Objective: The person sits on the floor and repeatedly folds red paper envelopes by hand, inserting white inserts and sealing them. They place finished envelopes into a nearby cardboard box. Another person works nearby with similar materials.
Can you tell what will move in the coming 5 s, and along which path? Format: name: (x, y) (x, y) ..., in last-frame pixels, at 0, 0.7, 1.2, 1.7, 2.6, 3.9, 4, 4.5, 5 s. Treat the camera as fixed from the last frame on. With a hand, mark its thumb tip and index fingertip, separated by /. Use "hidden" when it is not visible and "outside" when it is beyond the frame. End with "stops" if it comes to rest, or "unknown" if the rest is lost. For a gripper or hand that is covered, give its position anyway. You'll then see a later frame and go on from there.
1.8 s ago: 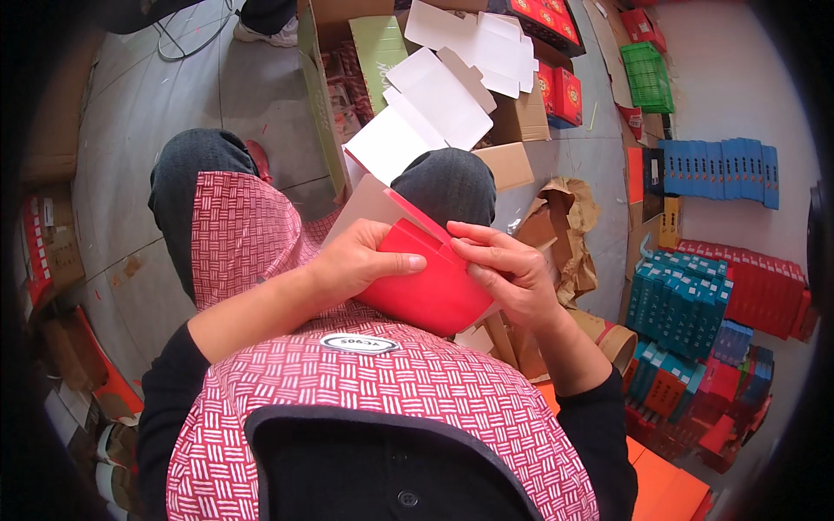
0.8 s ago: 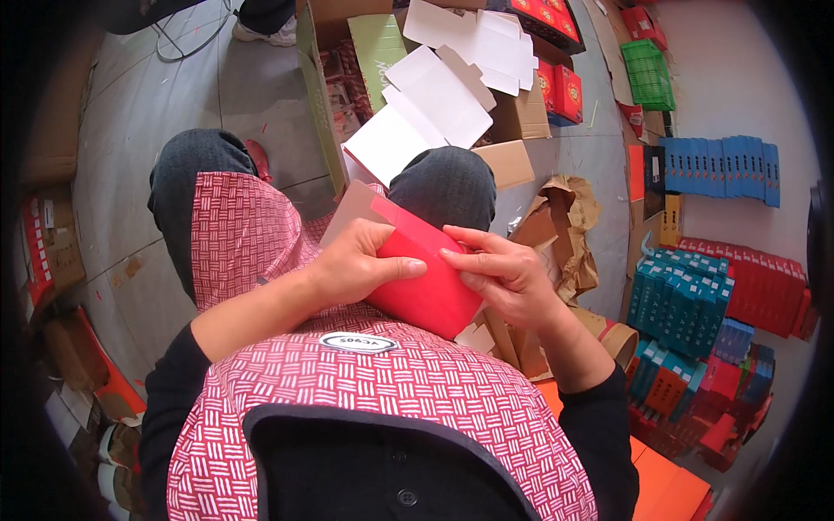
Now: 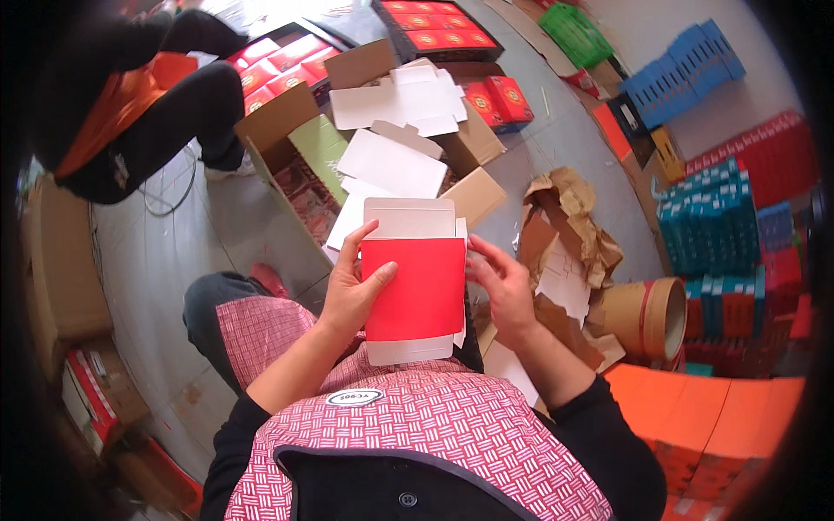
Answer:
red paper gift box: (414, 287) (420, 289) (420, 298) (428, 308) (429, 303) (436, 308) (436, 308) (432, 300) (404, 294)
left hand: (393, 263)/(377, 219) (375, 241)/(381, 231) (378, 247)/(368, 236) (401, 256)/(387, 237) (394, 257)/(396, 246) (441, 261)/(434, 256) (439, 260)/(432, 256) (428, 254)/(422, 237) (380, 253)/(375, 246)
right hand: (468, 264)/(465, 241) (473, 245)/(468, 229) (464, 246)/(460, 251) (417, 259)/(413, 248) (444, 220)/(437, 225) (463, 248)/(460, 253) (466, 248)/(461, 253) (470, 277)/(474, 246) (444, 264)/(449, 231)

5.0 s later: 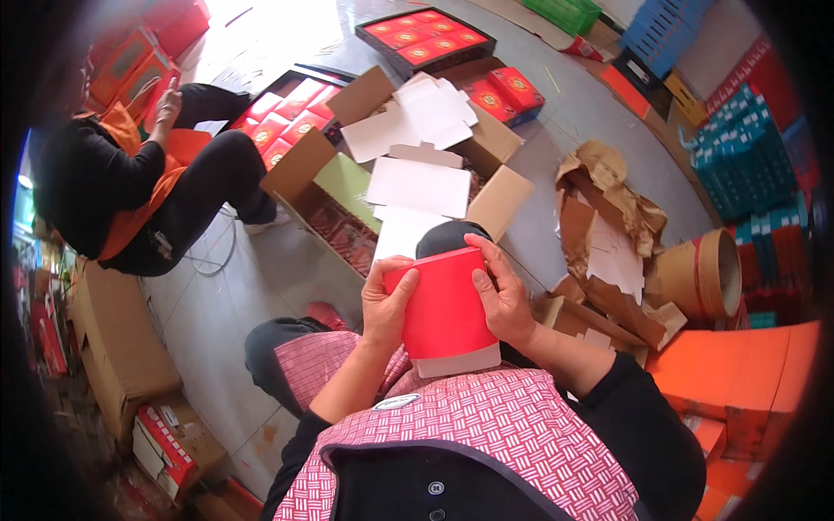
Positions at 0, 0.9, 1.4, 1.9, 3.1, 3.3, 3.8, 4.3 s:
red paper gift box: (444, 307) (286, 217) (295, 203) (306, 198) (403, 343) (398, 340) stops
left hand: (415, 273)/(410, 268) (235, 213)/(246, 215) (239, 202)/(256, 199) (258, 211)/(285, 203) (352, 334)/(350, 307) (349, 325)/(367, 314) (363, 327)/(371, 317) (376, 340)/(350, 319)
right hand: (476, 272)/(475, 239) (361, 260)/(356, 260) (344, 254)/(340, 248) (408, 153)/(382, 121) (437, 305)/(426, 283) (432, 301)/(418, 287) (399, 312)/(397, 301) (400, 310)/(379, 304)

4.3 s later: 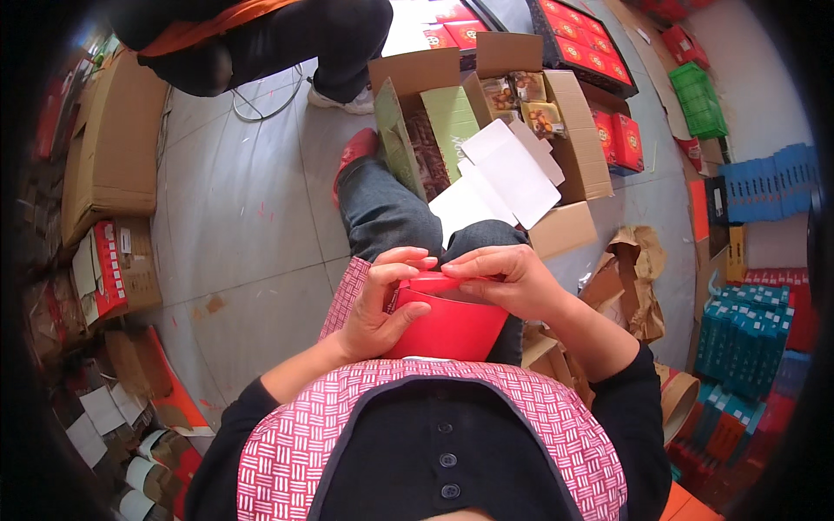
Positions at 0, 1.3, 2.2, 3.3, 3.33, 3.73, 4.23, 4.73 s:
red paper gift box: (446, 320) (460, 330) (436, 320) (436, 332) (427, 304) (521, 167) (462, 29) (435, 37)
left hand: (427, 307)/(418, 273) (476, 301)/(476, 290) (396, 286)/(410, 255) (393, 271)/(400, 271) (386, 257)/(394, 258) (421, 161)/(463, 168) (442, 22)/(428, 22) (419, 27)/(414, 32)
right hand: (465, 289)/(449, 271) (495, 282)/(495, 281) (493, 301)/(495, 294) (492, 306)/(494, 269) (496, 304)/(508, 251) (520, 215)/(519, 183) (547, 176)/(541, 163) (564, 180)/(554, 173)

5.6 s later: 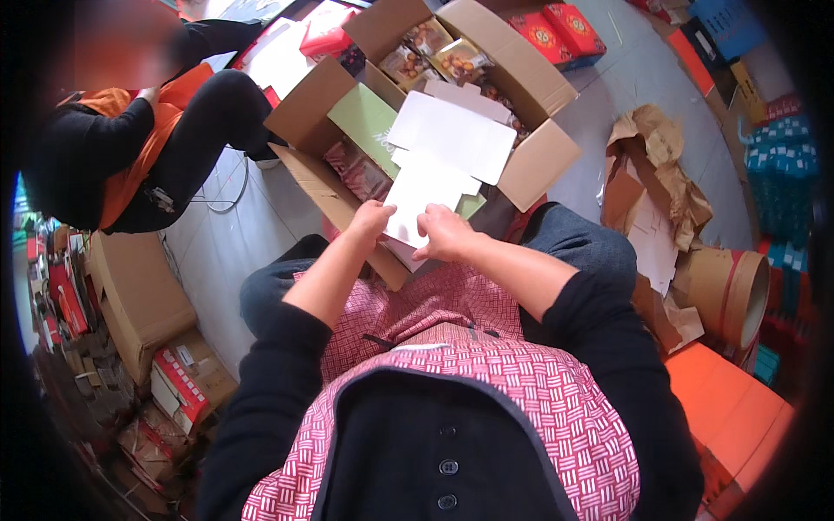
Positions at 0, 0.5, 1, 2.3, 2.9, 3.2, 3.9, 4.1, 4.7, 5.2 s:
red paper box blank with white inside: (443, 156) (444, 155) (444, 147) (462, 146) (417, 160) (483, 204) (464, 311) (457, 318) stops
left hand: (396, 206)/(393, 210) (389, 217)/(390, 208) (399, 217)/(397, 211) (400, 213)/(399, 198) (375, 183)/(374, 170) (388, 268)/(397, 226) (440, 297)/(446, 280) (439, 301)/(447, 282) (433, 318)/(414, 270) (427, 303)/(418, 271)
right hand: (418, 258)/(427, 234) (431, 246)/(434, 230) (431, 230)/(434, 232) (428, 227)/(432, 224) (405, 256)/(401, 242) (472, 204)/(444, 197) (446, 278)/(445, 282) (444, 308)/(434, 265) (462, 273)/(425, 255) (464, 276)/(425, 253)

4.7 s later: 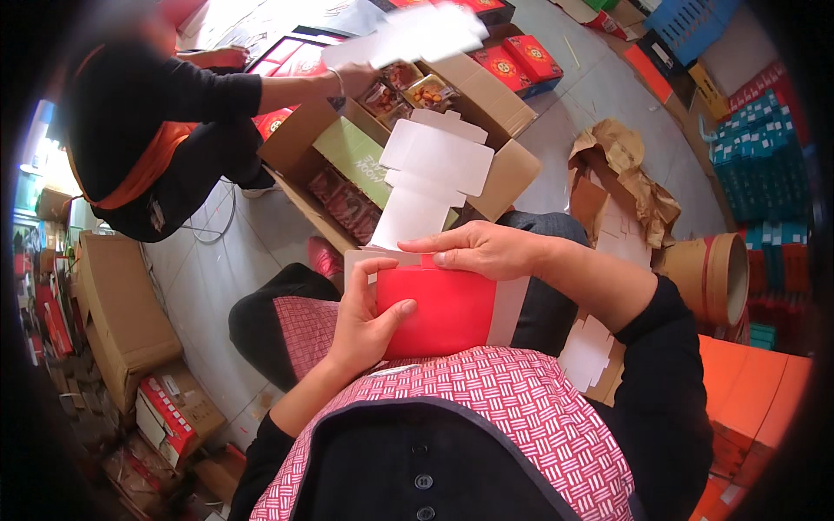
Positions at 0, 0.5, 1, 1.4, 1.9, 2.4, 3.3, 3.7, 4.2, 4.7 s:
red paper box blank with white inside: (437, 307) (432, 306) (426, 310) (419, 314) (407, 299) (423, 249) (500, 294) (503, 301) (509, 305) (512, 306)
left hand: (413, 303)/(394, 262) (406, 290)/(397, 266) (398, 284)/(404, 276) (389, 280)/(398, 280) (384, 260)/(380, 260) (383, 240)/(357, 199) (460, 239)/(469, 230) (456, 250)/(462, 242) (466, 257)/(471, 247) (477, 264)/(474, 254)
right hand: (435, 260)/(403, 248) (437, 261)/(403, 246) (430, 274)/(396, 254) (440, 291)/(410, 270) (441, 278)/(409, 255) (475, 215)/(469, 184) (543, 254)/(535, 240) (570, 264)/(566, 250) (569, 260)/(569, 255) (511, 264)/(497, 248)

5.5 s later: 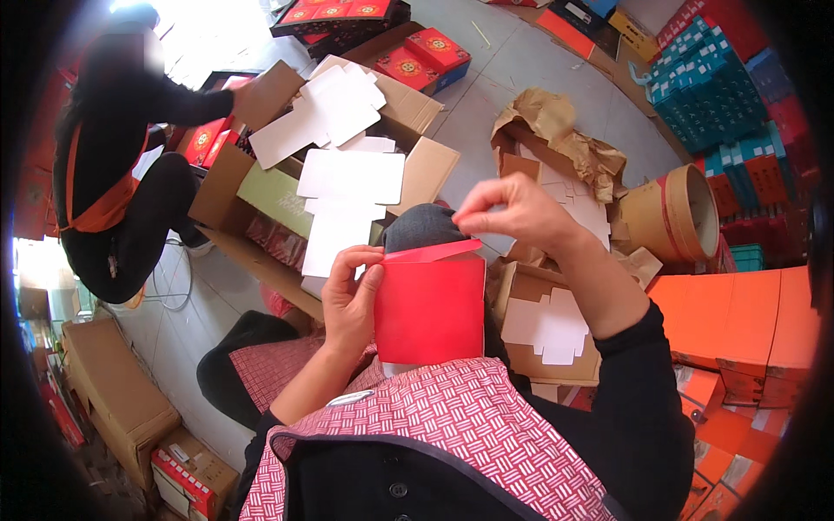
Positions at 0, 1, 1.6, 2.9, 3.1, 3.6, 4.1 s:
red paper box blank with white inside: (430, 306) (443, 314) (438, 319) (210, 234) (184, 205) (164, 210) (177, 212)
flat white box blank: (348, 191) (348, 191) (348, 191) (307, 193) (309, 196) (248, 178) (248, 178)
left hand: (382, 267)/(381, 259) (448, 266)/(442, 260) (454, 259)/(453, 249) (154, 246)/(161, 234) (131, 246)/(143, 229) (124, 252)/(137, 241) (142, 250)/(150, 241)
right hand: (463, 221)/(460, 218) (478, 243)/(472, 238) (476, 266)/(465, 250) (345, 258)/(340, 216) (351, 273)/(330, 249) (315, 279)/(318, 278) (343, 300)/(345, 284)

